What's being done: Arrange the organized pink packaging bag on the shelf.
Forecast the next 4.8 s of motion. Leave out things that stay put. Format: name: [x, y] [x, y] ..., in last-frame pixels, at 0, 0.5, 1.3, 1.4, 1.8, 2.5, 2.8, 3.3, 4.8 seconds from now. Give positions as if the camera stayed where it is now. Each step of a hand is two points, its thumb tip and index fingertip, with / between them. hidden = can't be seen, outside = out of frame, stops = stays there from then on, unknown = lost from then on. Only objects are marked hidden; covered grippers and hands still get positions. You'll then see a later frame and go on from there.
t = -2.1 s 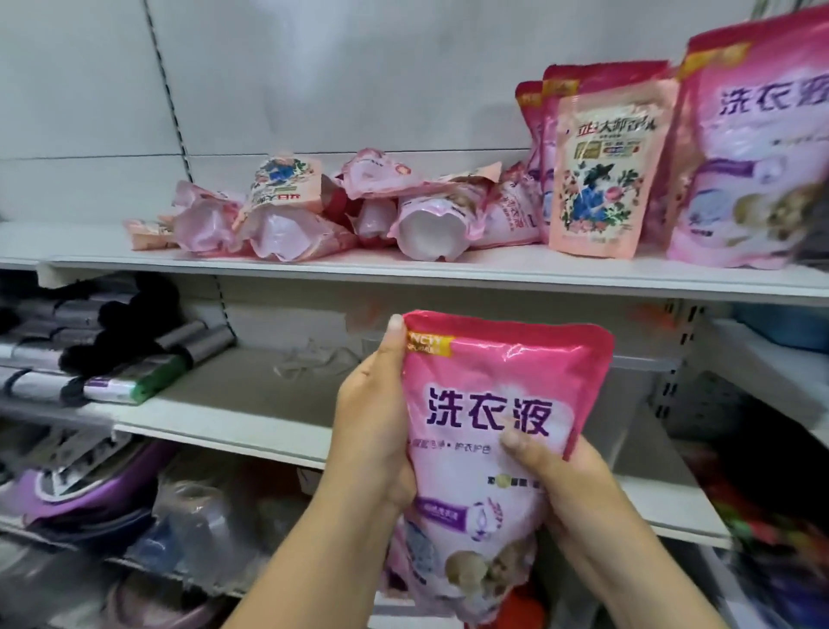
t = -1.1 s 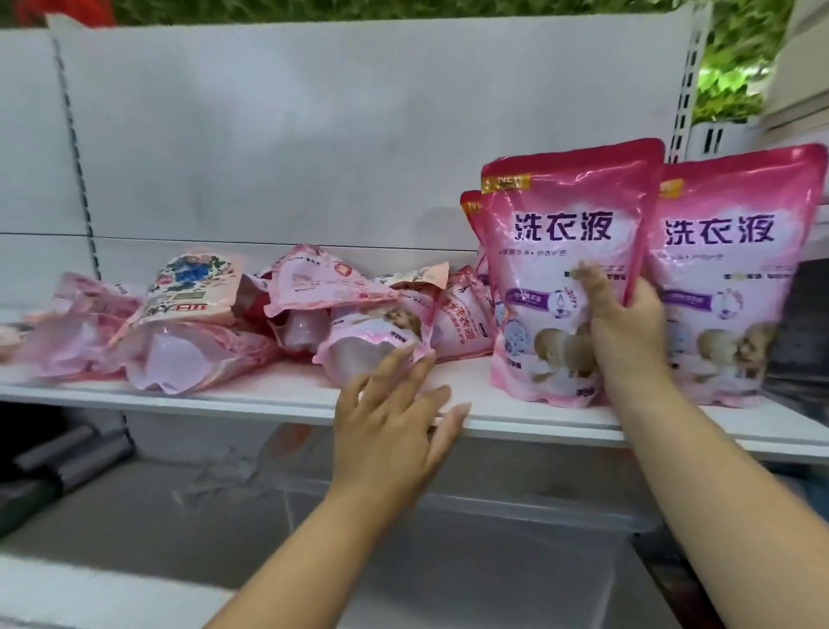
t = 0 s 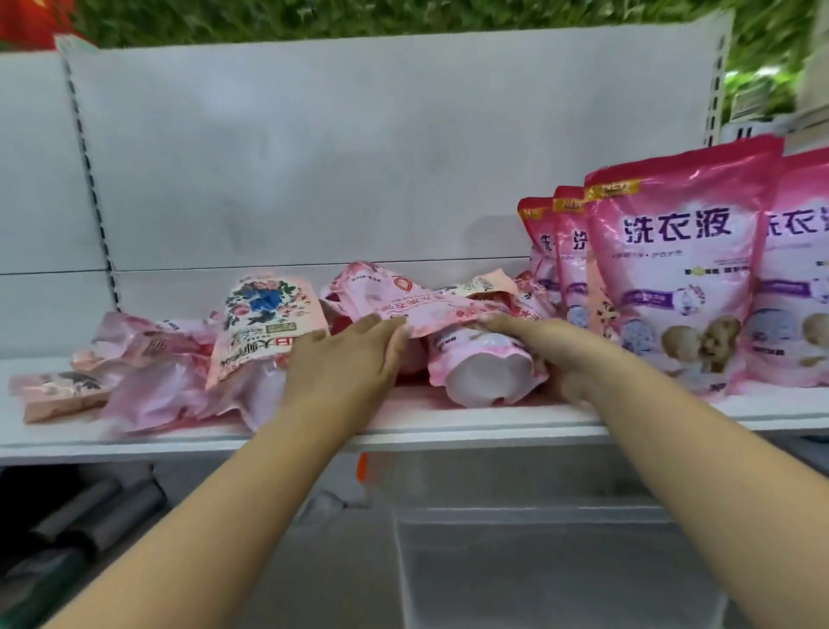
pink baby-print detergent pouch: [482, 361] [540, 362] [392, 258] [365, 242] [338, 290] [360, 266] stops
peach floral detergent pouch: [479, 285] [479, 285] [472, 291] [471, 292] [467, 295] [472, 286] [523, 204] [527, 214] [380, 275]
pink perfumed detergent pouch: [528, 301] [528, 301] [528, 301] [528, 301] [528, 301] [528, 301] [528, 301] [528, 301] [482, 284]
left hand: [408, 320]/[405, 306] [385, 328]/[395, 309] [375, 179]/[390, 194] [349, 170]/[366, 183] [335, 232]/[288, 186] [432, 354]/[404, 279] [410, 355]/[382, 285] [516, 285]/[475, 248] [373, 253]/[338, 245]
right hand: [472, 321]/[478, 345] [543, 350]/[533, 312] [440, 308]/[430, 204] [433, 263]/[442, 208] [466, 277]/[480, 292] [484, 276]/[492, 278] [519, 173]/[527, 160] [554, 154]/[560, 120] [497, 279]/[490, 260]

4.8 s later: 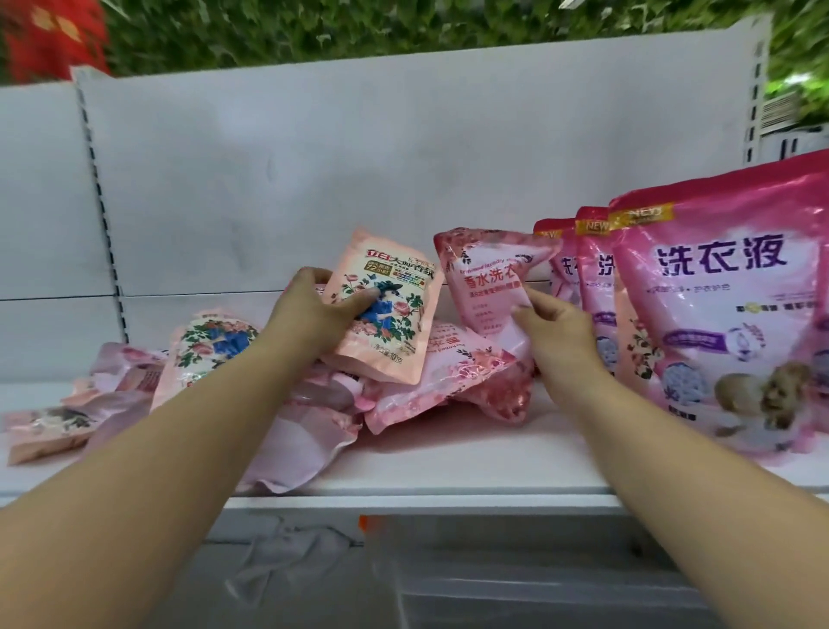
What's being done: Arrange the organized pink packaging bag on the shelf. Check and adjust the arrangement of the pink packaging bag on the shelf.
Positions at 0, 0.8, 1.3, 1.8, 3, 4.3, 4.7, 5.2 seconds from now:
pink perfumed detergent pouch: [495, 311] [495, 298] [468, 185] [439, 204] [385, 252] stops
pink baby-print detergent pouch: [520, 348] [520, 348] [520, 348] [520, 348] [493, 281] [482, 294] [490, 302] [483, 305]
right hand: [512, 308]/[504, 286] [520, 272]/[520, 247] [486, 132]/[468, 155] [446, 133]/[452, 145] [491, 273]/[537, 231] [480, 274]/[485, 290] [504, 267]/[520, 284] [502, 269]/[497, 292]

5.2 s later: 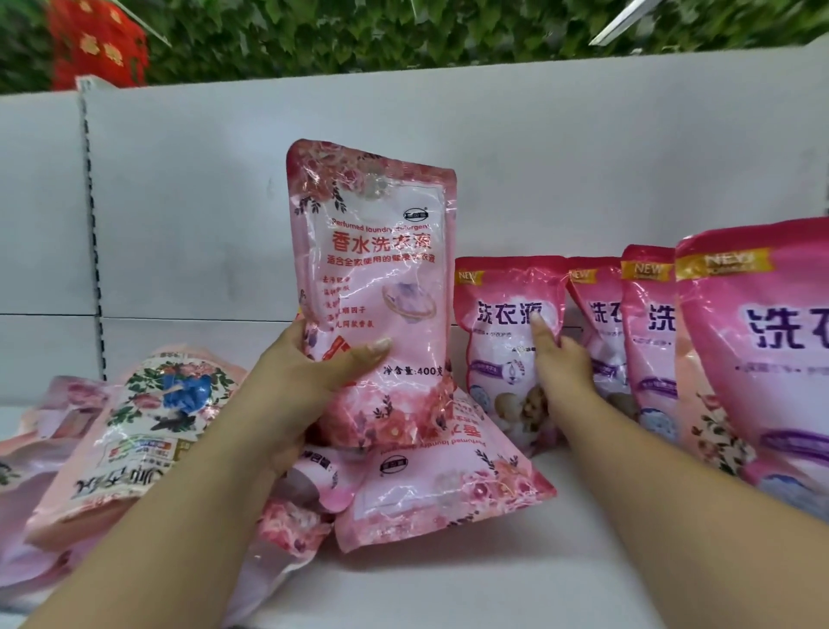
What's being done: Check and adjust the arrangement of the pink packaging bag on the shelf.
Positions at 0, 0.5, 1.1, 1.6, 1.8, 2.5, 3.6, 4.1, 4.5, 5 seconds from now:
peach floral detergent pouch: [378, 360] [378, 360] [378, 360] [378, 360] [378, 360] [366, 450] [657, 421] [574, 400] [570, 391] [513, 364]
pink perfumed detergent pouch: [378, 296] [390, 299] [538, 353] [535, 348] [539, 354] [510, 314] stops
pink baby-print detergent pouch: [508, 350] [465, 294] stops
pink perfumed detergent pouch: [440, 480] [440, 480] [440, 480] [440, 480] [440, 480] [440, 480] [454, 427] [436, 437] [415, 449] [372, 474]
left hand: [396, 352]/[368, 321] [421, 353]/[384, 315] [483, 530]/[476, 409] [461, 523]/[446, 397] [446, 497]/[436, 389] [382, 407]/[317, 398] [491, 410]/[465, 462] unknown
right hand: [532, 311]/[526, 336] [493, 227]/[478, 264] [570, 328]/[590, 301] [533, 429]/[531, 391] [544, 430]/[538, 394] [449, 345]/[456, 406] [709, 390]/[683, 391] [583, 477]/[572, 426] [598, 464]/[617, 465] unknown

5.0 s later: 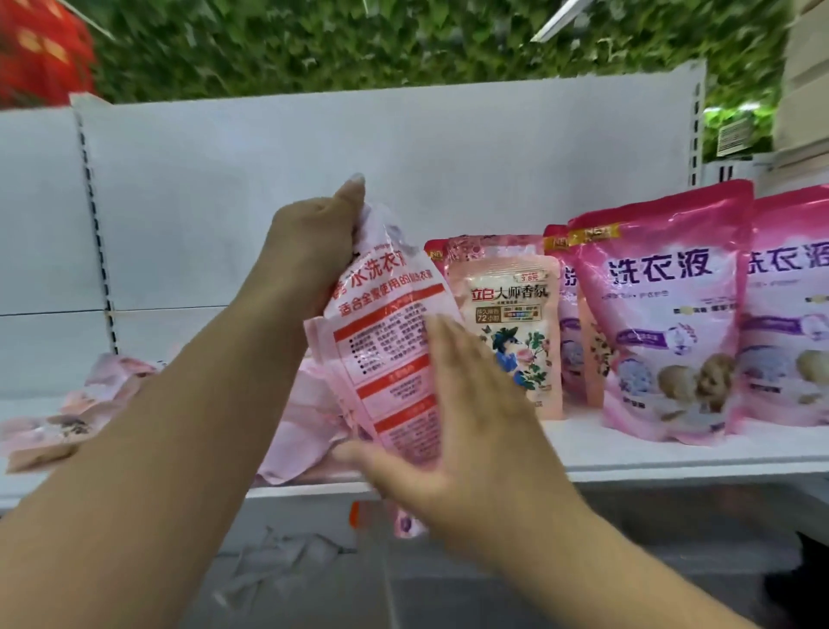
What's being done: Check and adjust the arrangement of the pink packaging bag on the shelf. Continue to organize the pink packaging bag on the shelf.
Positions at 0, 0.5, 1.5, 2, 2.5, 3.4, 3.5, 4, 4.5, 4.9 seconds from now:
pink baby-print detergent pouch: [324, 368] [324, 368] [324, 368] [324, 368] [313, 361] [265, 283] [264, 289] [219, 288] [218, 301] [232, 327]
pink perfumed detergent pouch: [389, 357] [447, 332] [535, 314] [565, 297] stops
pink baby-print detergent pouch: hidden hidden hidden hidden hidden [329, 351] [329, 351] [325, 363] [308, 358] [307, 350]
left hand: [360, 167]/[375, 229] [390, 247]/[386, 282] [534, 425]/[483, 380] [279, 321]/[255, 281] [222, 382]/[243, 370] [264, 269]/[268, 264] [268, 279]/[276, 277] [233, 289]/[217, 270] [227, 304]/[216, 289] [242, 315]/[235, 307]
right hand: [337, 462]/[432, 276] [458, 396]/[455, 340] [537, 375]/[555, 321] [430, 341]/[478, 297] [292, 352]/[330, 378] [287, 253]/[278, 253] [288, 263]/[279, 259] [324, 349]/[353, 365] [306, 346]/[341, 373] [321, 348]/[340, 353]

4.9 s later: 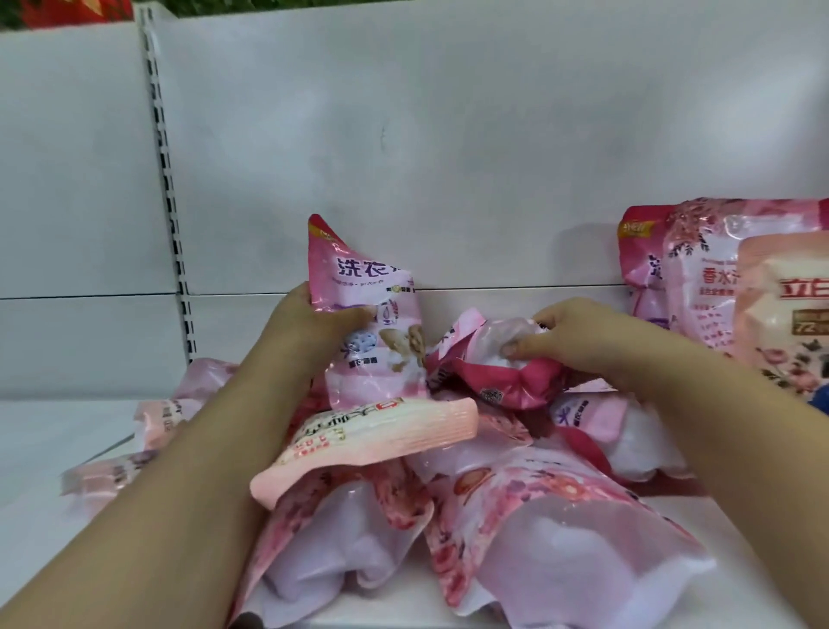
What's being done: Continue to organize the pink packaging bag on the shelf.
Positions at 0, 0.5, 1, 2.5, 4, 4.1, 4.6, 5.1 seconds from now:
pink baby-print detergent pouch: [367, 324] [337, 349] stops
pink baby-print detergent pouch: [492, 363] [513, 269] [421, 262] [380, 343] [405, 347] [407, 349] [385, 350] [392, 345]
pink baby-print detergent pouch: [615, 434] [615, 434] [615, 434] [635, 380] [555, 323] [564, 322] [556, 319] [556, 313]
left hand: [386, 307]/[365, 295] [381, 242]/[435, 334] [422, 249]/[458, 249] [393, 296]/[358, 332] [450, 280]/[462, 313] [442, 266]/[443, 306] [400, 312]/[323, 311] [407, 322]/[336, 277]
right hand: [490, 357]/[515, 364] [536, 202]/[545, 205] [430, 288]/[403, 215] [591, 323]/[592, 326] [564, 290]/[569, 291] [573, 292]/[581, 290] [575, 293]/[582, 316] [588, 284]/[600, 298]

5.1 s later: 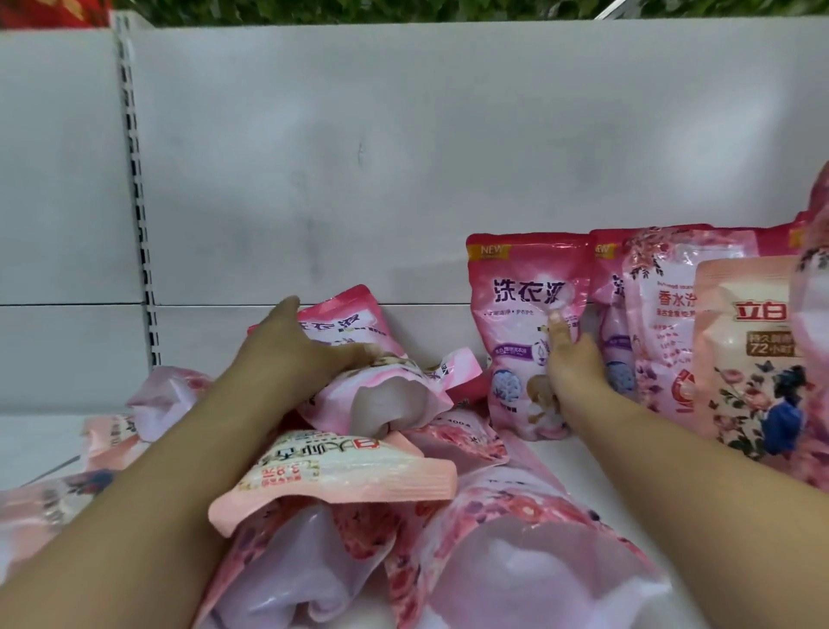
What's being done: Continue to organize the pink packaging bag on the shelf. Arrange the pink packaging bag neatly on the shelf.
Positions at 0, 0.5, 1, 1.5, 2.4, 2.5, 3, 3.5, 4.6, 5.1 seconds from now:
pink baby-print detergent pouch: [360, 366] [367, 373] [397, 324] [424, 300] [556, 351] [555, 345] [582, 345] [596, 344] hidden hidden
pink baby-print detergent pouch: [528, 335] [491, 317] [491, 317] [491, 317] [491, 317] [491, 317] [491, 317] [491, 317] [491, 317] hidden
pink perfumed detergent pouch: [518, 551] [518, 551] [518, 551] [518, 551] [518, 551] [518, 551] [518, 551] [518, 551] outside outside
left hand: [378, 342]/[308, 294] [358, 339]/[288, 285] [364, 243]/[361, 251] [407, 257]/[430, 268] [463, 367]/[471, 388] [464, 360]/[473, 390] [390, 438]/[416, 432] [429, 476]/[395, 446] outside unknown
right hand: [558, 307]/[571, 320] [466, 296]/[474, 308] [410, 309]/[416, 314] [436, 266]/[445, 263] [589, 289]/[598, 333] [593, 293]/[598, 348] [613, 305]/[620, 313] [563, 345]/[599, 348] unknown

